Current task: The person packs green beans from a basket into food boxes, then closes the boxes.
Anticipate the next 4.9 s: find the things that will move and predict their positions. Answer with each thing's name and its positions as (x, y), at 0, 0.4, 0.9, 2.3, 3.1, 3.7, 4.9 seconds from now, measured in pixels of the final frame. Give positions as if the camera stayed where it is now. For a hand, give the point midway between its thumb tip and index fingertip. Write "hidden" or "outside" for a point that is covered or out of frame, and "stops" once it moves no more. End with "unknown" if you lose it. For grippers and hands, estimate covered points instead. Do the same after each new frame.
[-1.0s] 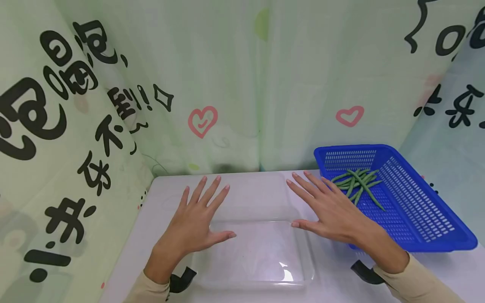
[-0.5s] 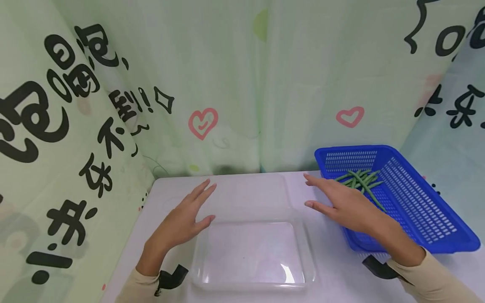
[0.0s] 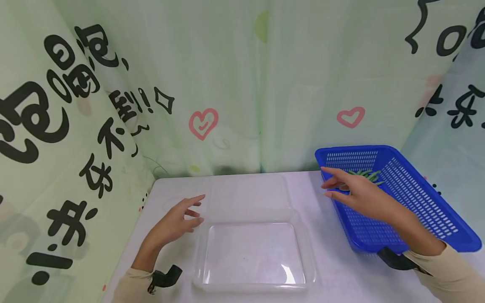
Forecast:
green bean: (368, 189) (368, 189) (368, 189) (368, 189) (367, 187) (366, 181) (338, 183)
right hand: (327, 181) (339, 179) (351, 177) (362, 179) (364, 179) (364, 171) (340, 171)

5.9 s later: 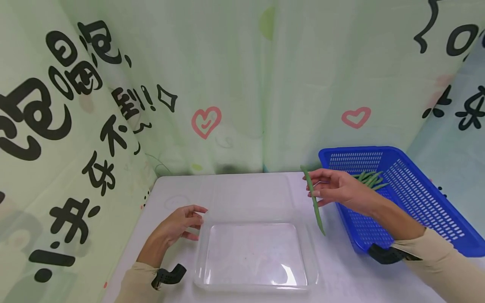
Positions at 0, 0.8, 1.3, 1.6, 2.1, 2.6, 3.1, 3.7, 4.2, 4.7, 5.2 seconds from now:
green bean: (314, 199) (293, 218) (286, 228) (280, 232) (267, 237) (265, 252) stops
right hand: (315, 186) (294, 203) (284, 212) (279, 214) (271, 217) (281, 217) (297, 208) (315, 195) (331, 185) (344, 178) (355, 176)

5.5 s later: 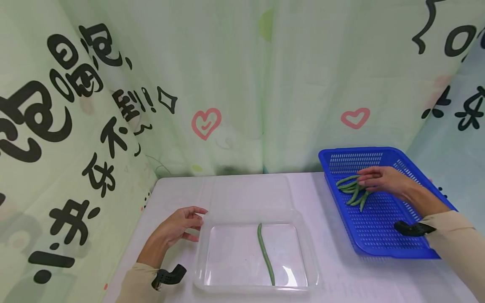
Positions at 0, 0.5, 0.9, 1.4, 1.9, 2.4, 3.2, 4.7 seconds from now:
green bean: (367, 194) (367, 194) (367, 194) (366, 192) (366, 191) (365, 189) (360, 187) (366, 183)
right hand: (363, 177) (371, 177) (373, 177) unknown

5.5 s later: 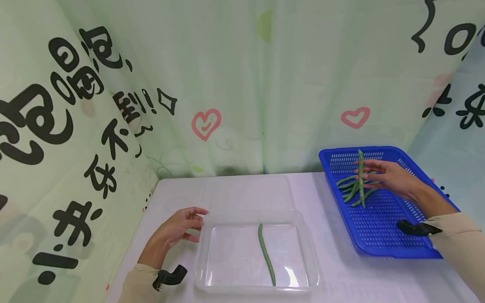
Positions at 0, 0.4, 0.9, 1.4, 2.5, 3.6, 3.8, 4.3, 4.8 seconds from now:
green bean: (361, 178) (357, 176) (349, 175) (335, 181) (296, 214) (274, 246) stops
right hand: (363, 169) (360, 165) (351, 162) (337, 165) (297, 201) (295, 214) (297, 212) (310, 203) (329, 185)

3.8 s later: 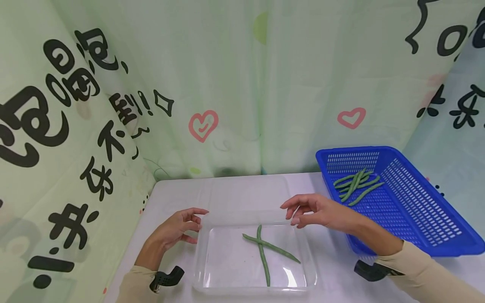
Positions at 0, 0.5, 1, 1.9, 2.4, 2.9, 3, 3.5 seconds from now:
right hand: (295, 213) (307, 204) (326, 185) (361, 173) (369, 179) (371, 186) stops

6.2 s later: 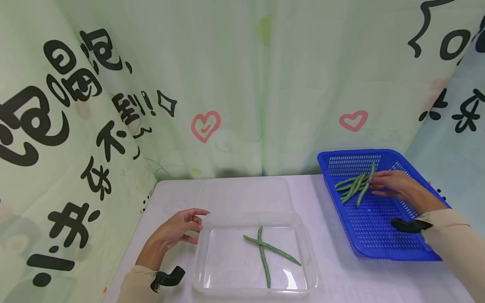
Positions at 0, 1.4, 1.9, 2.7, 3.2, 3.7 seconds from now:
green bean: hidden (358, 174) (347, 175) (318, 193) (302, 210) (286, 227)

